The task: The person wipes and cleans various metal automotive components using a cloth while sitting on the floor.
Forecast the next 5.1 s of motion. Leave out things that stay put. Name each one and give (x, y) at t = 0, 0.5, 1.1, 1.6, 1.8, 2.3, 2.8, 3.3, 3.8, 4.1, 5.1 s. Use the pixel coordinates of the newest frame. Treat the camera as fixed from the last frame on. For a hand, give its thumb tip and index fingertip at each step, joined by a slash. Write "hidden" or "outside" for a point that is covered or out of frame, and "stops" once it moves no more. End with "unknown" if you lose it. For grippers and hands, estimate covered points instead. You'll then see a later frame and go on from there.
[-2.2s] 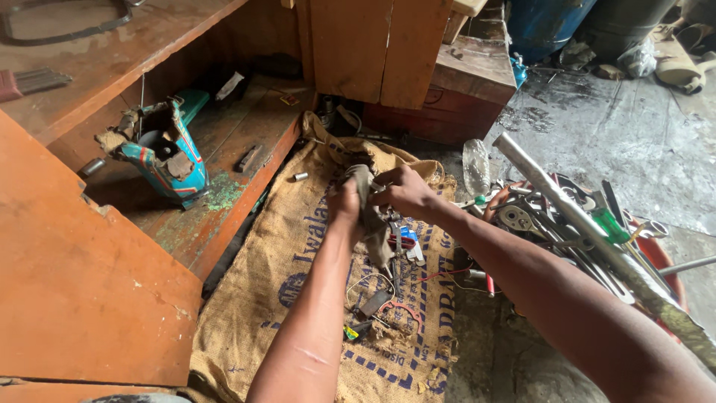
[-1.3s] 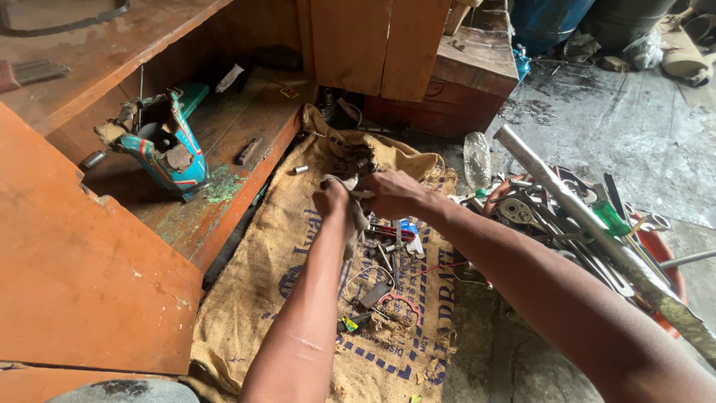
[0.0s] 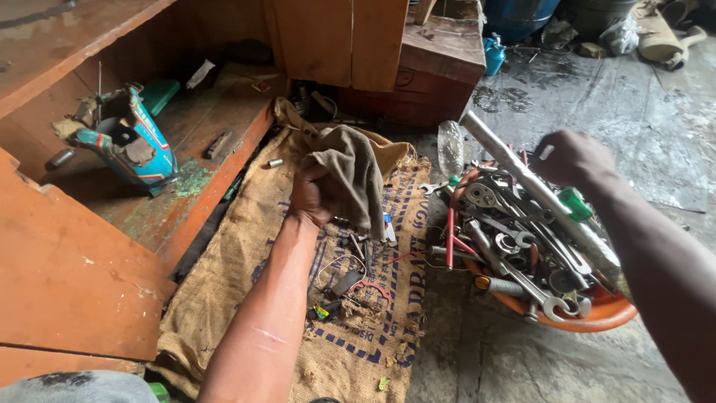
grey-green cloth rag: (354, 170) (307, 173) (288, 173) (272, 189) (274, 193) (287, 195) (311, 191) (311, 194) (330, 190) (337, 203) (345, 208)
red-handled oil filter strap wrench: (354, 216) (354, 216) (354, 216) (325, 204) (326, 203) (333, 163) (323, 183) (318, 174) (348, 172) (353, 175) (317, 156)
left hand: (327, 162)/(339, 148) (275, 157)/(296, 140) (270, 171)/(275, 158) (237, 180)/(251, 170) (240, 181)/(255, 170) (258, 181)/(273, 174) (296, 161)/(295, 171) (276, 180)/(289, 179) (300, 179)/(316, 179) (310, 185)/(325, 187) (335, 160)/(356, 184)
right hand: (535, 167)/(533, 160) (400, 171)/(397, 168) (375, 194)/(380, 202) (344, 218)/(354, 213) (356, 213)/(354, 211) (357, 179)/(362, 184) (360, 183)/(351, 181) (340, 183)/(350, 153) (383, 154)/(369, 166) (386, 151)/(375, 162) (324, 155)/(327, 164)

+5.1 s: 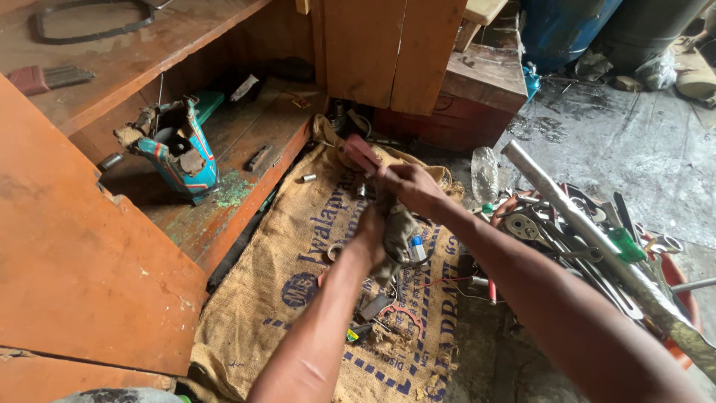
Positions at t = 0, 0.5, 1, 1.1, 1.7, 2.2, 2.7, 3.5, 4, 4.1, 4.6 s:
grey-green cloth rag: (395, 233) (409, 225) (371, 231) (367, 223) (362, 186) (371, 188) (367, 210) (388, 228) (342, 262) (350, 256) (374, 246)
red-handled oil filter strap wrench: (380, 182) (435, 183) (430, 177) (417, 191) (394, 231) (393, 222) (401, 225) (420, 229) (413, 213) (418, 217) (415, 200)
left hand: (388, 185)/(407, 211) (398, 192)/(410, 205) (372, 189)/(379, 199) (348, 168)/(378, 189) (342, 166)/(350, 176) (349, 161)/(357, 168) (351, 178)/(360, 184) (414, 196)/(407, 208) (334, 222)/(317, 203) (362, 215)/(357, 208) (377, 217)/(373, 220)
right hand: (377, 180)/(376, 188) (447, 144)/(424, 160) (431, 146)/(418, 169) (410, 177)/(399, 176) (376, 218)/(389, 229) (388, 206)/(385, 228) (382, 219)/(389, 232) (413, 226)/(407, 189) (432, 216)/(414, 189) (434, 220)/(411, 190) (424, 186)/(422, 172)

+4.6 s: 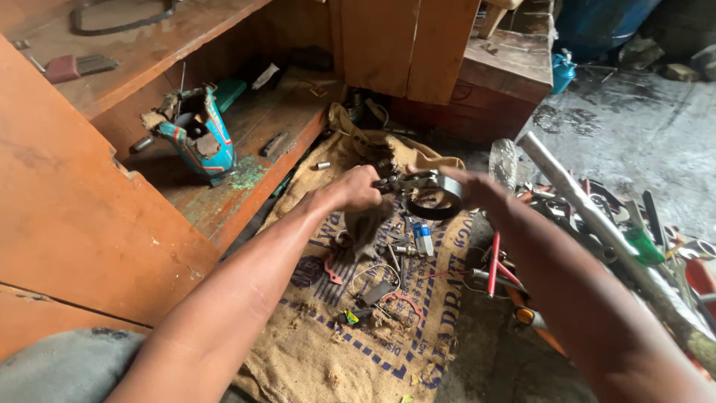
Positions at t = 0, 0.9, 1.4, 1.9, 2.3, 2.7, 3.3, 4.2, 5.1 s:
grey-green cloth rag: (364, 227) (405, 144) (401, 135) (422, 184) (411, 194) (408, 142) (387, 157) (384, 218) (436, 185)
red-handled oil filter strap wrench: (405, 185) (376, 160) (362, 144) (384, 169) (387, 171) (376, 158) (380, 167) (414, 169) (649, 251)
left hand: (367, 200)/(363, 202) (358, 173)/(354, 180) (337, 167)/(335, 169) (345, 169)/(342, 170) (354, 158)/(352, 162) (345, 178)/(341, 174) (385, 164)/(386, 186) (413, 197)/(405, 203) (451, 153)/(446, 148)
right hand: (414, 170)/(417, 158) (400, 132)/(391, 141) (399, 123)/(390, 121) (415, 161)/(420, 167) (405, 159)/(402, 150) (403, 119)/(396, 113) (378, 161)/(373, 155) (411, 153)/(406, 162) (641, 241)/(640, 235)

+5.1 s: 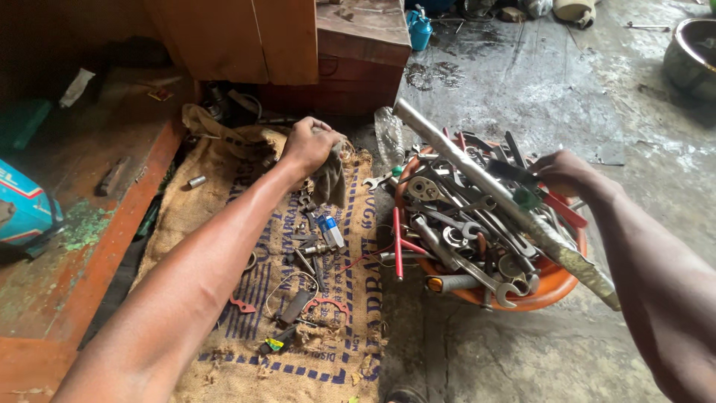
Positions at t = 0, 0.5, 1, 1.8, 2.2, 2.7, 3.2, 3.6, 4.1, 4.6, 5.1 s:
grey-green cloth rag: (330, 177) (317, 183) (260, 174) (234, 197) (189, 195) (211, 188) (214, 207) (206, 214) (229, 223) (228, 221) (229, 185)
silver open-ended spanner: hidden hidden hidden hidden hidden hidden (255, 177) (242, 165) (253, 171) (251, 170) (211, 168)
left hand: (336, 138)/(329, 134) (326, 152)/(332, 154) (249, 136)/(266, 139) (221, 183)/(232, 184) (172, 189)/(180, 185) (191, 187)/(197, 186) (199, 197)/(210, 198) (204, 203)/(222, 204) (204, 184)/(209, 198) (198, 192)/(197, 190) (233, 178)/(234, 190)
right hand: (527, 180)/(525, 174) (458, 148)/(448, 143) (346, 182)/(351, 187) (315, 198)/(306, 198) (298, 194)/(311, 193) (302, 196)/(310, 197) (276, 191)/(275, 195) (254, 181)/(262, 186) (264, 181)/(267, 185) (261, 180)/(266, 183) (237, 186)/(239, 188)

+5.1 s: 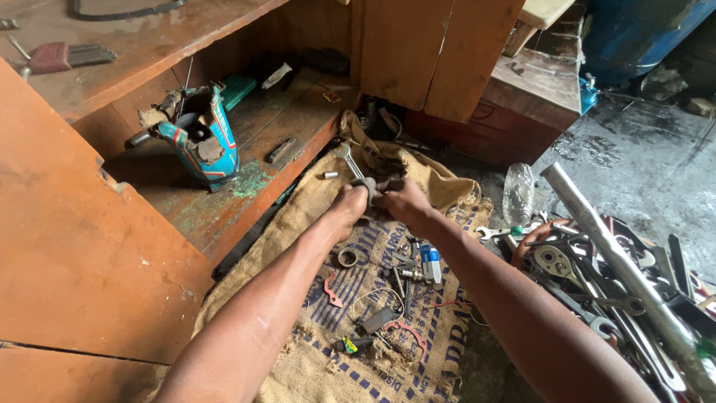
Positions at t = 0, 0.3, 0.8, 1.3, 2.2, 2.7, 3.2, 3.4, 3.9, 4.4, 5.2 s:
grey-green cloth rag: (367, 193) (363, 186) (349, 191) (378, 198) (369, 186) (370, 189) (372, 189) (377, 192) (380, 189) (401, 196) (390, 205)
silver open-ended spanner: (359, 174) (355, 179) (352, 193) (367, 180) (358, 177) (362, 184) (364, 182) (366, 184) (364, 183) (385, 181) (375, 196)
left hand: (372, 188)/(369, 197) (357, 187)/(362, 187) (331, 178)/(343, 189) (350, 180)/(356, 183) (347, 176)/(350, 174) (343, 178)/(346, 185) (347, 183)/(356, 181) (355, 188)/(360, 187) (340, 174)/(353, 176) (334, 183)/(338, 192) (368, 203)/(369, 202)
right hand: (376, 196)/(375, 198) (373, 196)/(366, 203) (379, 207)/(369, 197) (388, 180)/(379, 193) (376, 192)/(376, 187) (370, 189)/(376, 207) (370, 196)/(376, 203) (372, 186)/(383, 207) (378, 197)/(371, 193) (402, 178)/(388, 191) (384, 207)/(382, 209)

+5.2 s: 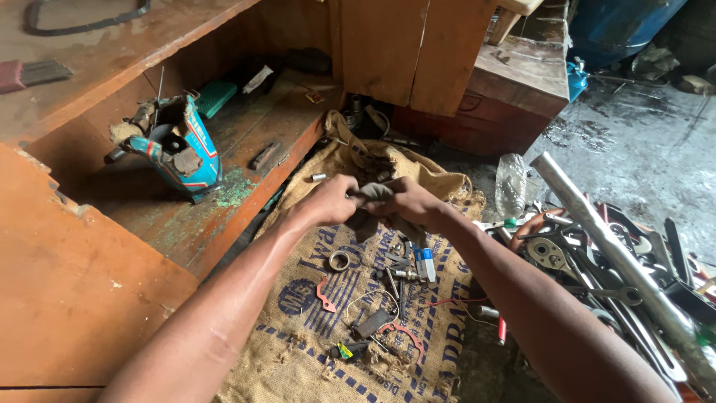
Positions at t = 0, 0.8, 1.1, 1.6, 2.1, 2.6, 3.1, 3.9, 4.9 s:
grey-green cloth rag: (378, 205) (401, 195) (401, 200) (410, 208) (397, 215) (401, 208) (410, 226) (376, 227) (390, 236)
silver open-ended spanner: (362, 196) (369, 201) (372, 204) (379, 209) (369, 213) (365, 214) (354, 206) (364, 222) (380, 206)
left hand: (356, 203)/(358, 203) (340, 213)/(346, 218) (357, 205)/(350, 225) (366, 209)/(357, 222) (356, 213)/(347, 225) (352, 216)/(346, 232) (356, 198)/(355, 198) (358, 208)/(365, 207) (383, 184)/(387, 185)
right hand: (371, 208)/(370, 210) (397, 199)/(397, 197) (388, 203)/(395, 199) (395, 195)/(396, 192) (391, 191)/(386, 197) (420, 177)/(405, 185) (397, 214)/(396, 212) (381, 202)/(376, 192) (382, 179)/(376, 187)

